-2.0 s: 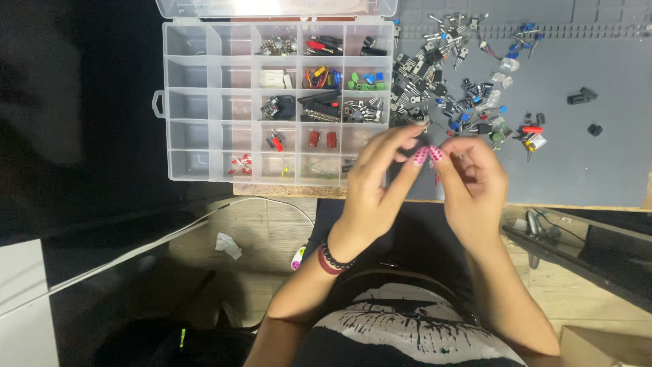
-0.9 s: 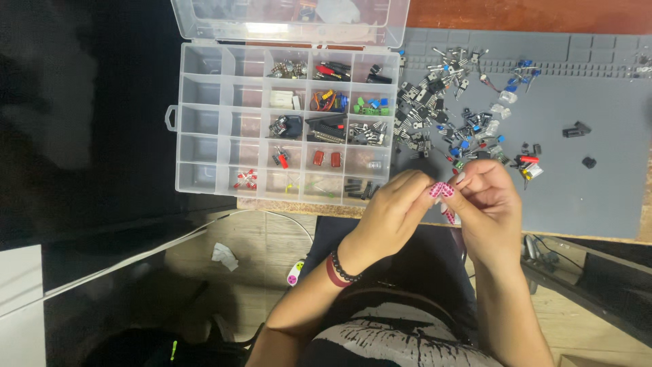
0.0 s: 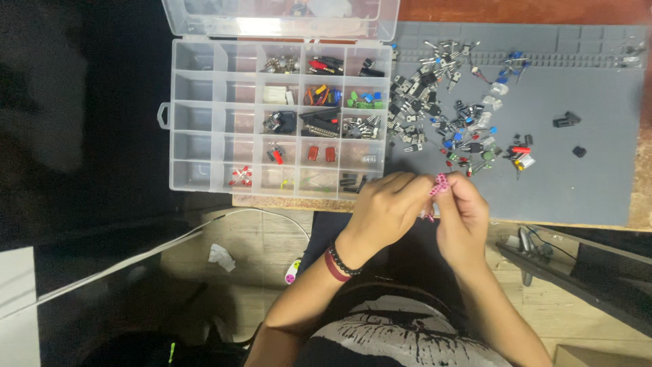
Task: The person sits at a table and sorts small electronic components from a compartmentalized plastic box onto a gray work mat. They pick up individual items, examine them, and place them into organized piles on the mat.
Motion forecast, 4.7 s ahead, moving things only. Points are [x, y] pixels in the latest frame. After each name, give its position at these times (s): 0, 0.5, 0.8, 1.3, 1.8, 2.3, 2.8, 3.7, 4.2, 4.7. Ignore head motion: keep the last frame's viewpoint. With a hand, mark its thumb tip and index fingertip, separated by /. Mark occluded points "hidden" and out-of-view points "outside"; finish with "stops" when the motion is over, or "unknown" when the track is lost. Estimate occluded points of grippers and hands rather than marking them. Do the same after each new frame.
left hand: [431, 190]/[429, 193] [426, 183]/[424, 190] [430, 179]/[430, 188] [428, 180]/[428, 200] [421, 175]/[425, 201] [422, 176]/[431, 195] [427, 183]/[430, 195] [423, 182]/[434, 195] [426, 186]/[432, 187] [418, 176]/[419, 191]
right hand: [446, 181]/[431, 198] [435, 176]/[433, 196] [438, 172]/[432, 190] [443, 175]/[432, 191] [448, 179]/[431, 185] [448, 175]/[437, 191] [439, 174]/[438, 181] [449, 176]/[432, 185] [440, 184]/[423, 193] [444, 179]/[426, 186]

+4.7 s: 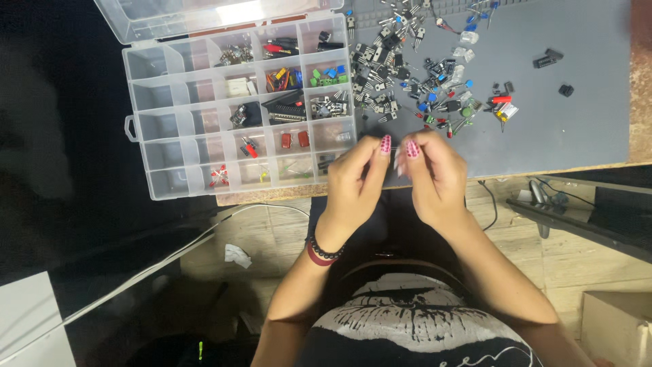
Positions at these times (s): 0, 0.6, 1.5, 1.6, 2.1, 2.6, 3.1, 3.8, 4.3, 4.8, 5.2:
small clear LED with wire legs: [397, 148] [402, 152] [392, 148] [392, 148] [371, 150] [320, 161] [195, 155] [207, 155] hidden hidden hidden
left hand: [383, 145]/[388, 160] [395, 152]/[401, 171] [381, 148]/[389, 173] [381, 148]/[390, 170] [354, 162]/[356, 154] [320, 168]/[320, 168] [194, 161]/[192, 152] [206, 157]/[202, 152] [206, 158]/[191, 159] [215, 150]/[207, 157] [416, 206]/[404, 213]
right hand: [413, 144]/[397, 154] [410, 153]/[405, 152] [405, 147]/[393, 163] [406, 145]/[394, 162] [388, 144]/[375, 152] [360, 153]/[362, 156] [415, 140]/[417, 145] [432, 140]/[434, 146] [450, 136]/[452, 139] [466, 125]/[468, 132] [481, 106]/[484, 112]

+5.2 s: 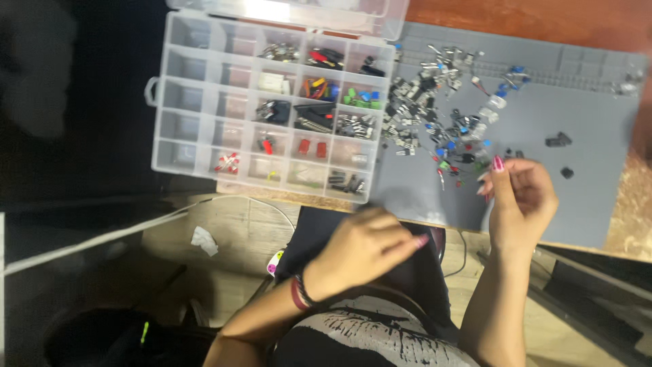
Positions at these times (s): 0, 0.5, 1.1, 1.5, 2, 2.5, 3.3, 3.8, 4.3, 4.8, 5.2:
blue LED with wire legs: [512, 79] [512, 79] [512, 69] [529, 64] [483, 118] [425, 186] [443, 151] [436, 141] [436, 124] [442, 119] [424, 123]
left hand: [424, 242]/[409, 245] [416, 241]/[402, 242] [408, 232]/[394, 236] [398, 232]/[381, 238] [396, 185]/[403, 160] [421, 183]/[430, 169] [426, 172]/[434, 161] [416, 143]/[429, 148] [432, 135]/[437, 121] [437, 128]/[444, 115] [427, 121]/[435, 110]
right hand: [498, 163]/[500, 170] [535, 88]/[549, 95] [522, 71]/[525, 63] [533, 61]/[545, 60] [475, 158]/[464, 166] [439, 177]/[417, 191] [450, 162]/[426, 168] [449, 146]/[423, 162] [445, 133]/[424, 149] [446, 127]/[423, 141] [439, 128]/[416, 144]

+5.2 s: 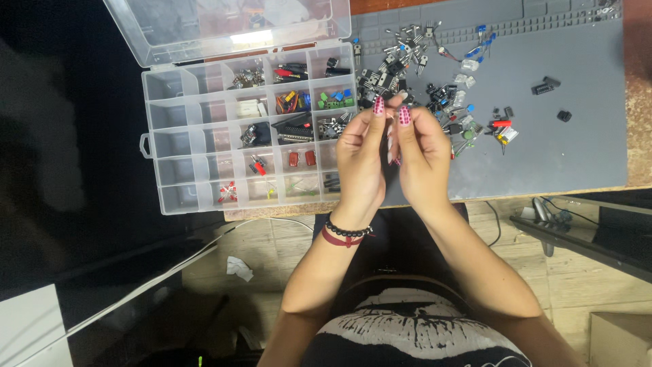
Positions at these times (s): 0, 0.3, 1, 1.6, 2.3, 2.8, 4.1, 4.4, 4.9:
blue LED with wire legs: [395, 110] [409, 109] [407, 114] [412, 125] [407, 128] [412, 136] [414, 140] [401, 127] [431, 128]
left hand: [394, 108]/[399, 96] [396, 117]/[400, 104] [402, 121]/[405, 106] [396, 135]/[403, 121] [406, 135]/[403, 129] [404, 144]/[407, 138] [402, 142]/[405, 131] [391, 133]/[391, 121] [420, 145]/[425, 129]
right hand: [408, 112]/[392, 133] [419, 115]/[400, 133] [417, 120]/[400, 129] [424, 129]/[400, 151] [412, 127]/[406, 128] [422, 123]/[412, 135] [451, 118]/[424, 114] [427, 134]/[394, 143] [430, 136]/[406, 148]

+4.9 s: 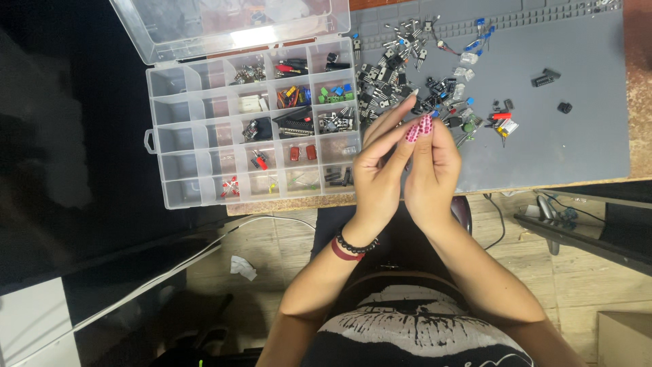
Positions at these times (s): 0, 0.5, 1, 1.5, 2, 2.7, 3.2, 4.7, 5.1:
blue LED with wire legs: [429, 118] [433, 116] [412, 118] [410, 107] [413, 118] [411, 118] [405, 121] [393, 123] [384, 130]
left hand: [417, 135]/[422, 119] [421, 137]/[422, 117] [408, 129]/[402, 120] [401, 123]/[403, 111] [413, 129]/[411, 113] [400, 122]/[402, 120] [389, 118]/[402, 121] [386, 132]/[381, 124] [396, 140]/[397, 133]
right hand: [429, 127]/[405, 140] [439, 126]/[414, 155] [416, 125]/[402, 154] [420, 116]/[403, 121] [403, 119]/[401, 137] [414, 113]/[414, 136] [410, 119]/[409, 140] [411, 131]/[404, 130] [390, 138]/[392, 128]

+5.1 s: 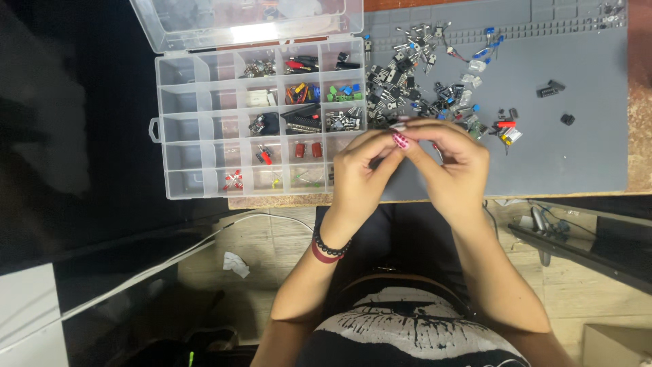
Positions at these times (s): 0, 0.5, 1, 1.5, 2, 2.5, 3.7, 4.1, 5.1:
blue LED with wire legs: [395, 135] [350, 147] [210, 127] [219, 129] hidden hidden hidden hidden hidden
blue LED with wire legs: [500, 40] [500, 40] [500, 40] [500, 40] hidden hidden [492, 37] [494, 39] [414, 131]
left hand: [406, 145]/[408, 138] [347, 153]/[349, 145] [206, 132]/[208, 129] [216, 136]/[222, 145] [344, 136]/[353, 131] [425, 151]/[428, 146] [428, 159]/[430, 152] [428, 158]/[430, 152] [415, 137]/[413, 109]
right hand: [400, 142]/[403, 133] [432, 138]/[434, 138] [438, 136]/[437, 142] [444, 135]/[443, 139] [474, 106]/[480, 106] [492, 39]/[505, 28] [497, 36]/[502, 37] [506, 41]/[505, 39] [415, 135]/[433, 112]

